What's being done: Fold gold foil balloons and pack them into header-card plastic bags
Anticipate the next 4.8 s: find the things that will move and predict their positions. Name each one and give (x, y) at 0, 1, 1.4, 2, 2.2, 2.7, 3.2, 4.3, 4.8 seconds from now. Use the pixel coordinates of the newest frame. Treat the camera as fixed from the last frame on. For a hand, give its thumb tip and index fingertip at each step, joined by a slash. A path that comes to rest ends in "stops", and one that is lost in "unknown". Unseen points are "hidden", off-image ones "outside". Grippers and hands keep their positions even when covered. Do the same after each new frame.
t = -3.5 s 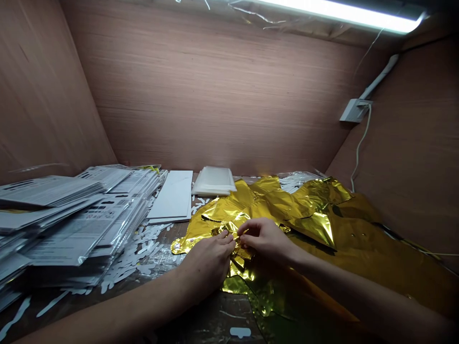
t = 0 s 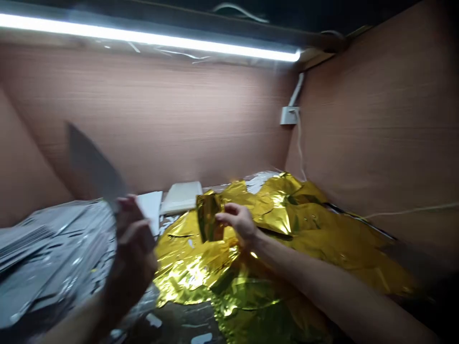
folded gold foil balloon: (209, 216) (199, 301) (197, 304) (198, 304) (200, 302) (199, 299) (198, 293) hidden hidden
white printed header card: hidden (175, 254) (175, 254) (175, 254) (175, 254) (175, 254) (182, 255) (193, 288) (195, 294)
right hand: (213, 218)/(218, 213) (209, 298)/(193, 283) (203, 292)/(189, 281) (199, 269)/(193, 273) (196, 267)/(191, 275) (195, 263)/(188, 266) (201, 245)/(200, 229) (209, 255)/(210, 265) (201, 283)/(209, 264)

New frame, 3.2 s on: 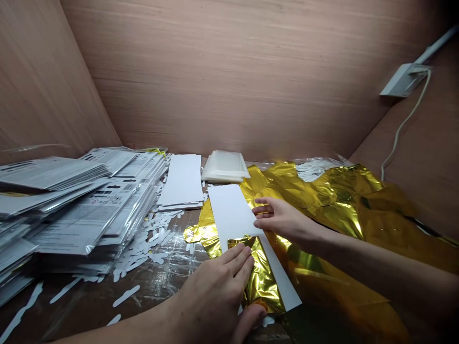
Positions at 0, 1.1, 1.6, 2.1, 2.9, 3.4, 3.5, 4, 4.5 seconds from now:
white printed header card: (240, 229) (272, 277) (267, 281) (261, 269) (243, 204) (245, 227) (250, 218) (282, 174) (274, 179)
left hand: (263, 311)/(259, 260) (258, 307)/(273, 292) (250, 293)/(233, 281) (239, 231)/(239, 228) (215, 192)/(217, 195) (210, 221)/(216, 213) (204, 234)/(214, 226) (226, 162)/(219, 164) unknown
right hand: (256, 223)/(250, 203) (266, 237)/(265, 246) (258, 263)/(266, 246) (251, 249)/(237, 196) (255, 204)/(257, 219) (258, 219)/(265, 231) (264, 211)/(266, 224) (277, 180)/(273, 183) (269, 183)/(267, 191)

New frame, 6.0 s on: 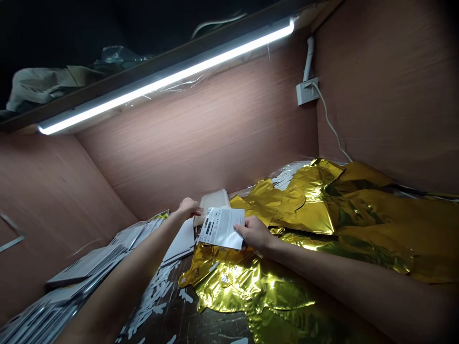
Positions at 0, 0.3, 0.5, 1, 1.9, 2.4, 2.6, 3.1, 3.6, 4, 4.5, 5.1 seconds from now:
white printed header card: (222, 227) (225, 227) (220, 233) (216, 244) (225, 226) (225, 222) (226, 220) (220, 226) (209, 230) (210, 231) (208, 233) (205, 233)
clear plastic bag: hidden (199, 200) (194, 208) (192, 210) (189, 219) (188, 214) (186, 215) (189, 218) (192, 223) (193, 223) (193, 225) (194, 229)
left hand: (202, 198)/(199, 200) (195, 193)/(191, 193) (190, 203)/(192, 203) (185, 225)/(185, 226) (198, 230)/(204, 225) (199, 230)/(205, 224) (202, 231)/(207, 227) (198, 231)/(205, 228) (191, 227)/(193, 222) (194, 229)/(196, 223) stops
right hand: (232, 227)/(235, 236) (233, 227)/(237, 235) (229, 231)/(234, 240) (223, 240)/(232, 249) (232, 224)/(241, 232) (233, 220)/(243, 230) (235, 218)/(245, 229) (228, 226)/(237, 237) (221, 230)/(228, 242) (229, 235)/(225, 242) (221, 236)/(227, 246) (220, 237)/(229, 245)

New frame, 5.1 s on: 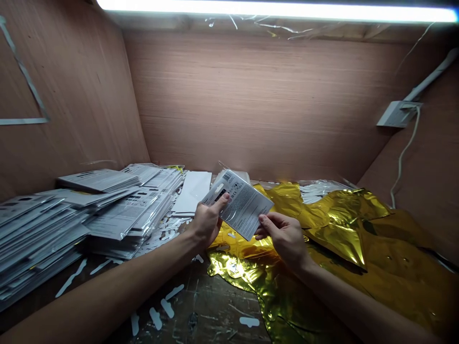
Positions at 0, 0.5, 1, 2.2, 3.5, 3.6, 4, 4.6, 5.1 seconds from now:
white printed header card: (240, 204) (239, 204) (238, 203) (238, 200) (235, 200) (234, 200) (244, 197) (228, 203) (240, 216)
clear plastic bag: (229, 196) (232, 198) (234, 200) (235, 198) (234, 199) (234, 200) (244, 197) (229, 204) (242, 217)
left hand: (231, 194)/(232, 191) (238, 201)/(235, 198) (239, 205)/(237, 203) (240, 203)/(238, 204) (243, 206)/(240, 204) (245, 207)/(241, 204) (221, 184)/(223, 185) (227, 200)/(229, 195) (235, 213)/(238, 207)
right hand: (259, 216)/(259, 227) (260, 215)/(260, 215) (261, 216)/(259, 217) (259, 213)/(258, 218) (259, 212)/(258, 215) (260, 212)/(259, 214) (266, 208)/(267, 210) (277, 198)/(278, 201) (300, 195)/(301, 191)

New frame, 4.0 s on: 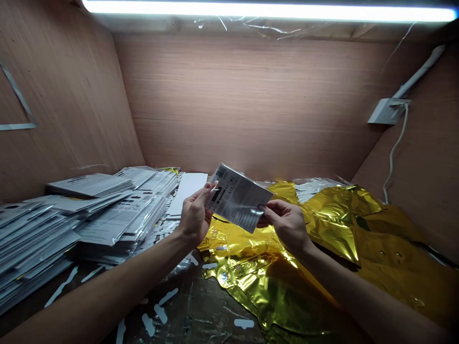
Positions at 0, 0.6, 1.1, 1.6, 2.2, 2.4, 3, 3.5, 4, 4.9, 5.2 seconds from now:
white printed header card: (238, 198) (223, 204) (236, 217) (230, 212) (228, 210) (228, 210) (227, 208) (228, 206) (231, 210) (232, 214) (231, 221)
clear plastic bag: (238, 198) (225, 205) (237, 218) (232, 216) (230, 215) (230, 214) (229, 212) (231, 209) (233, 212) (234, 218) (229, 230)
thin white straw: hidden hidden hidden (282, 176) (269, 196) (270, 199) (270, 191) (261, 194) (266, 204) hidden hidden
left hand: (215, 185)/(217, 186) (222, 202)/(224, 196) (230, 214)/(233, 208) (226, 206)/(230, 205) (225, 203)/(232, 204) (225, 203)/(232, 204) (222, 202)/(229, 200) (222, 203)/(227, 199) (226, 204)/(228, 206) (230, 209)/(231, 208) unknown
right hand: (260, 209)/(262, 210) (272, 198)/(274, 201) (296, 194)/(297, 190) (295, 165)/(291, 163) (288, 182)/(287, 180) (290, 181)/(288, 181) (286, 183)/(290, 182) (270, 200)/(270, 198) (266, 212)/(263, 205) (269, 217)/(268, 223) (253, 253)/(258, 265)

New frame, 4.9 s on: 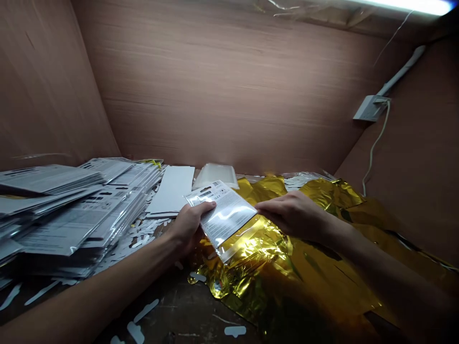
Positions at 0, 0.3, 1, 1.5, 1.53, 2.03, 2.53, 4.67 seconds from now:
white printed header card: (221, 211) (219, 219) (213, 238) (218, 241) (217, 241) (217, 237) (217, 237) (213, 234)
clear plastic bag: (223, 216) (217, 229) (214, 241) (219, 244) (219, 244) (218, 240) (218, 241) (214, 236)
right hand: (261, 213)/(259, 220) (244, 253)/(249, 266) (220, 285)/(219, 299) (225, 294)/(227, 300) (227, 298)/(226, 298) (227, 283)/(227, 283) (222, 288)/(225, 291) (257, 263)/(246, 222)

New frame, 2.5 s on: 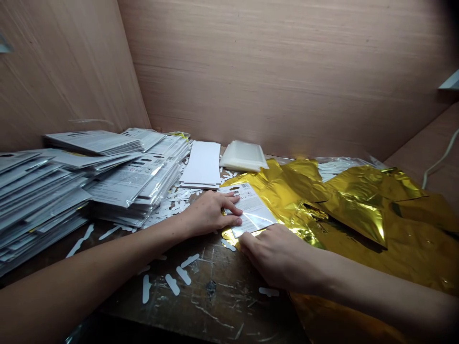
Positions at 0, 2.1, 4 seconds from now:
left hand: (240, 223)/(243, 214) (246, 236)/(247, 244) (246, 179)/(238, 156)
right hand: (252, 253)/(254, 256) (290, 237)/(286, 197) (265, 186)/(264, 189)

